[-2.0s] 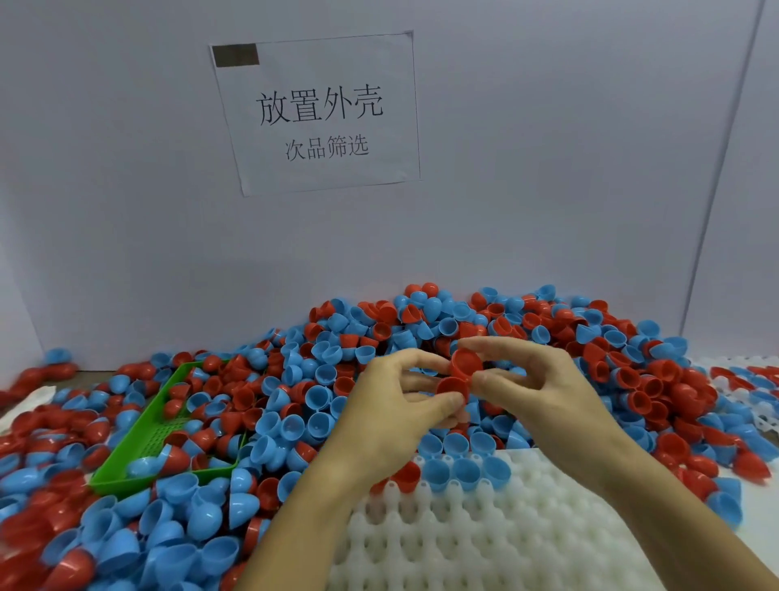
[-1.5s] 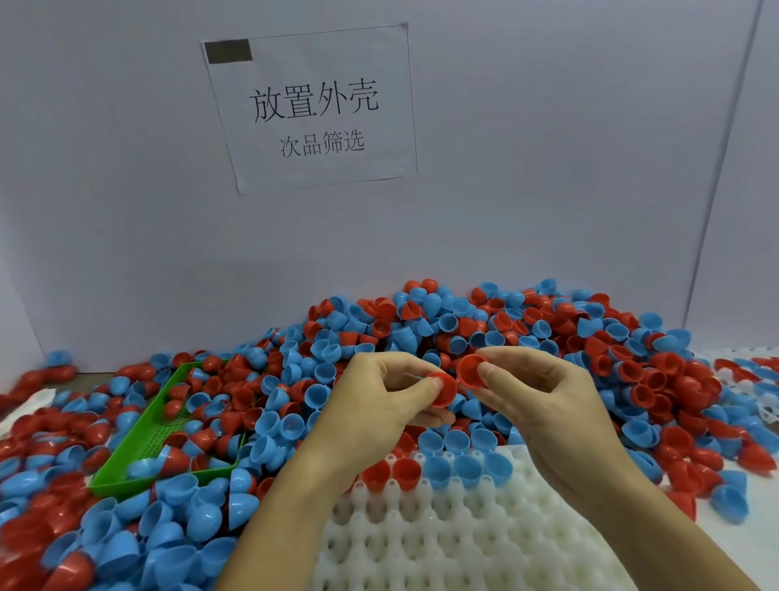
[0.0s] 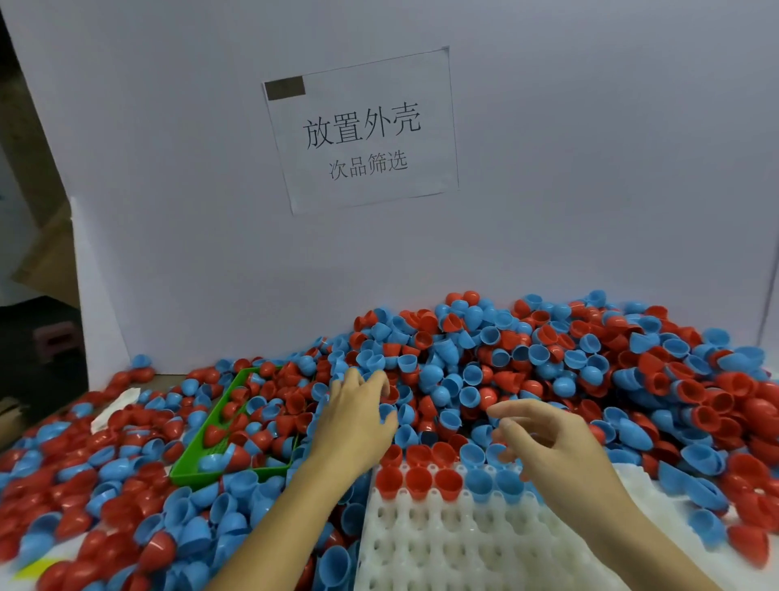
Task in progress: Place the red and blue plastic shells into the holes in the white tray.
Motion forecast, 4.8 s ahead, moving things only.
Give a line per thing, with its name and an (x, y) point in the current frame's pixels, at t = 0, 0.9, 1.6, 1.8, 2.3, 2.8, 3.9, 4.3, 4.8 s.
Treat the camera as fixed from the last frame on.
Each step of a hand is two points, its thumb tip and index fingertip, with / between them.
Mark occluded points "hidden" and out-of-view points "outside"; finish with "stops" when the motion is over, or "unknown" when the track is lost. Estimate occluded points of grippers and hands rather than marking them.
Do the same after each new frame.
handful of red and blue shells: hidden hidden hidden hidden hidden hidden (360, 369) (378, 373) (397, 384)
left hand: (396, 404)/(388, 386) (431, 371)/(415, 326) (391, 338)/(365, 297) (410, 398)/(394, 358) (421, 409)/(403, 356) (416, 401)/(403, 369) (356, 338)/(338, 329) (387, 343)/(365, 333) (414, 341)/(388, 335)
right hand: (501, 421)/(484, 416) (497, 420)/(483, 414) (496, 424)/(483, 418) (494, 425)/(481, 418) (492, 426)/(477, 422) (494, 423)/(481, 419) (475, 415)/(457, 400) (401, 392)/(407, 371) (439, 384)/(436, 390)

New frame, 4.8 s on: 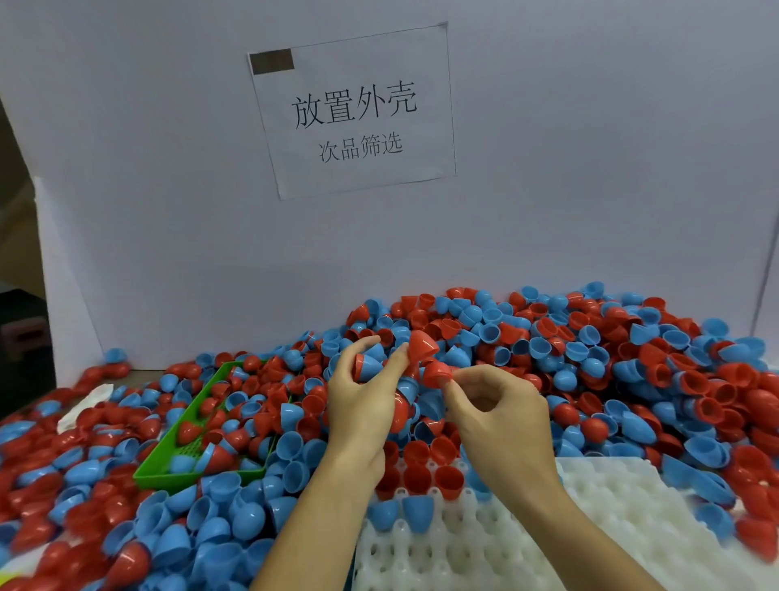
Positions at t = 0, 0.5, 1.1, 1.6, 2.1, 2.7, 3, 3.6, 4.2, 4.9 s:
handful of red and blue shells: (397, 375) (393, 377) (334, 366) (315, 362) (344, 363) (364, 365) (368, 366) (340, 366) (344, 368) hidden
blue hinged shell pair: (400, 513) (400, 513) (400, 513) (387, 493) hidden hidden hidden hidden hidden hidden
blue hinged shell pair: hidden hidden hidden hidden hidden (392, 382) (396, 386) (404, 364) (476, 396) (488, 396)
blue plastic shell: hidden hidden hidden hidden hidden hidden hidden (444, 464) (444, 464) (430, 429)
left hand: (415, 330)/(386, 323) (400, 332)/(380, 333) (321, 327)/(338, 338) (298, 325)/(318, 334) (323, 323)/(333, 334) (351, 337)/(348, 339) (353, 335)/(356, 344) (318, 329)/(330, 344) (352, 361)/(325, 326) (473, 473)/(461, 448)
right hand: (441, 375)/(438, 382) (428, 376)/(424, 378) (403, 448)/(396, 445) (395, 480)/(414, 496) (403, 382)/(396, 364) (385, 386)/(386, 354) (392, 388)/(400, 374) (424, 362)/(420, 354) (503, 403)/(497, 397) (512, 400)/(510, 392)

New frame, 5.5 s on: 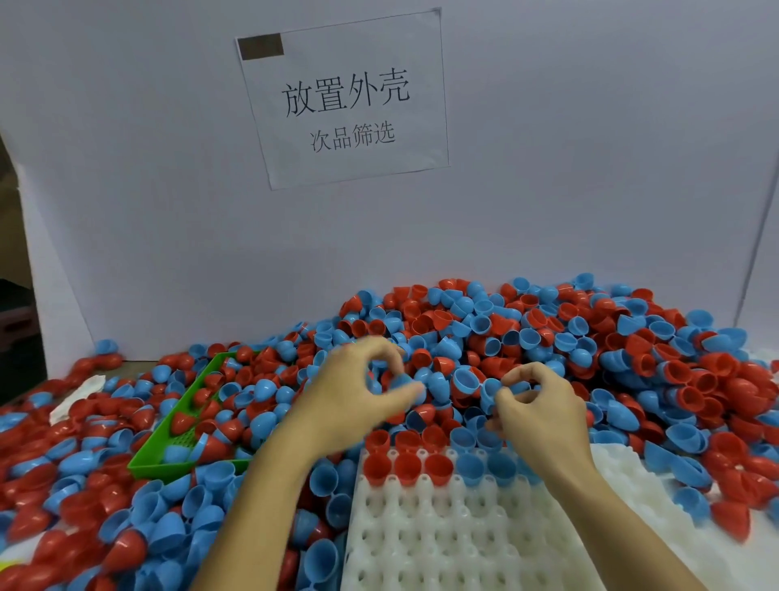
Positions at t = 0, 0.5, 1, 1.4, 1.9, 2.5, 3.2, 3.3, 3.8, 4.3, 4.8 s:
blue hinged shell pair: (478, 386) (471, 385) (480, 375) (473, 374) (455, 385) (437, 393) (457, 383) (447, 389) (412, 407) (415, 358) (425, 338)
blue hinged shell pair: hidden hidden hidden hidden hidden hidden (379, 337) (363, 336) (309, 451) (346, 432) (372, 413)
left hand: (423, 386)/(404, 383) (416, 379)/(425, 356) (413, 369)/(406, 350) (336, 343)/(401, 310) (445, 365)/(453, 366) (463, 434)/(452, 382) (378, 338)/(370, 336) (367, 336)/(353, 333) (311, 438)/(325, 419) (346, 436)/(361, 420) (370, 414)/(386, 407)
right hand: (501, 391)/(500, 382) (494, 391)/(491, 384) (496, 389)/(496, 380) (484, 391)/(477, 392) (468, 383)/(464, 381) (442, 396)/(433, 387) (460, 383)/(455, 395) (450, 390)/(448, 401) (416, 401)/(418, 407) (419, 358)/(423, 360) (429, 337)/(431, 342)

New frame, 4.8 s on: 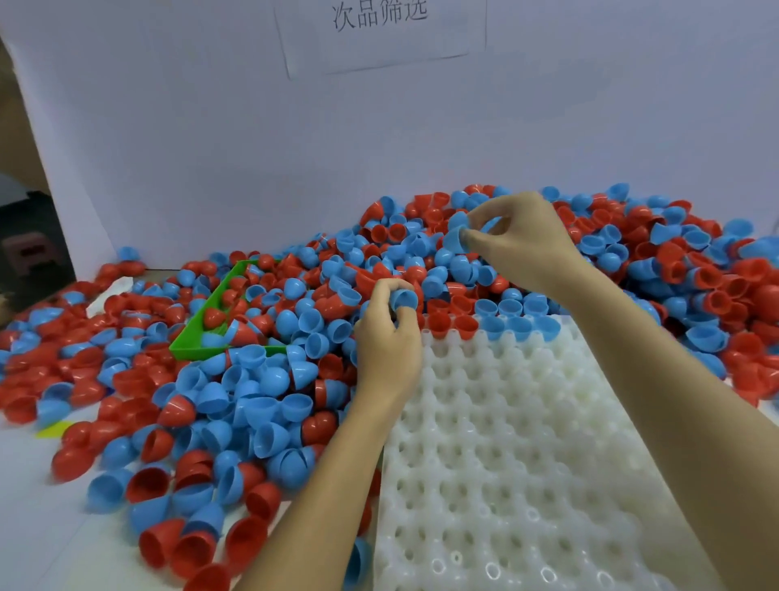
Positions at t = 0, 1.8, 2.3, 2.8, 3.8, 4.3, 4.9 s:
blue hinged shell pair: (458, 233) (419, 533) (418, 532) (422, 507) (423, 536) (414, 539) (421, 528)
blue hinged shell pair: (403, 303) (414, 289) (360, 308) (359, 319) (358, 322) (363, 324) (378, 349)
left hand: (401, 305)/(418, 297) (410, 291)/(423, 285) (358, 310)/(377, 294) (358, 317)/(374, 305) (359, 318)/(375, 309) (364, 322)/(380, 312) (373, 333)/(402, 320)
right hand: (462, 231)/(463, 237) (411, 540)/(417, 517) (386, 546)/(402, 503) (387, 520)/(411, 498) (396, 527)/(430, 517) (407, 517)/(435, 509) (422, 426)/(419, 436)

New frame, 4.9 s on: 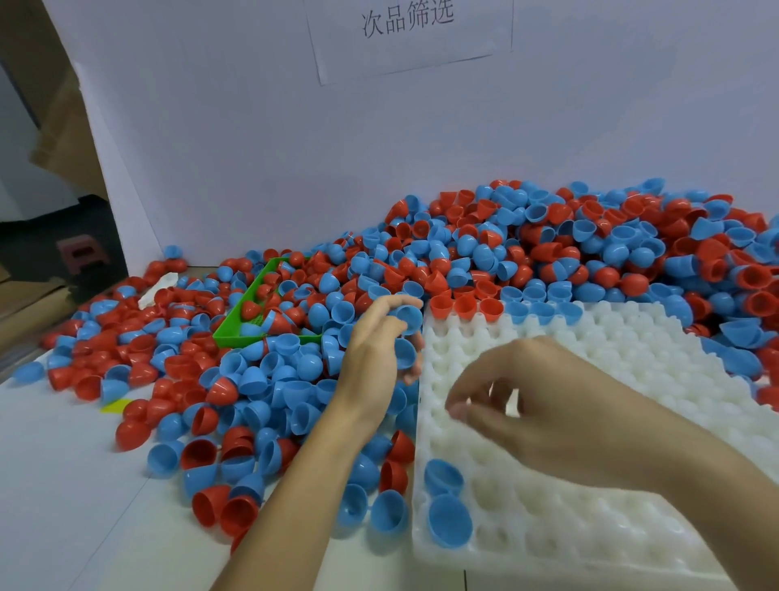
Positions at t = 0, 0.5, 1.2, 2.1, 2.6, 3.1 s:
blue hinged shell pair: (405, 336) (450, 347) (456, 317) (499, 504) (498, 507) (496, 510)
left hand: (400, 322)/(428, 309) (445, 309)/(474, 299) (463, 324)/(459, 288) (403, 310)/(418, 298) (393, 312)/(415, 299) (403, 373)/(405, 379)
right hand: (448, 405)/(444, 415) (447, 355)/(443, 344) (480, 309)/(469, 331) (480, 493)/(490, 466) unknown

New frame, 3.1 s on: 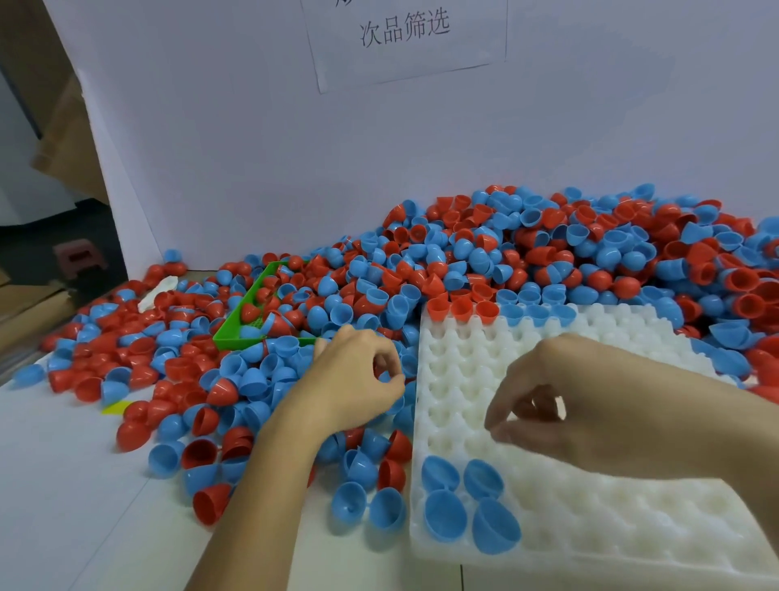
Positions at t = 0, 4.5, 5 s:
left hand: (401, 373)/(403, 379) (412, 321)/(435, 327) (387, 319)/(405, 318)
right hand: (483, 431)/(481, 435) (537, 529)/(529, 496) (466, 294)/(475, 308)

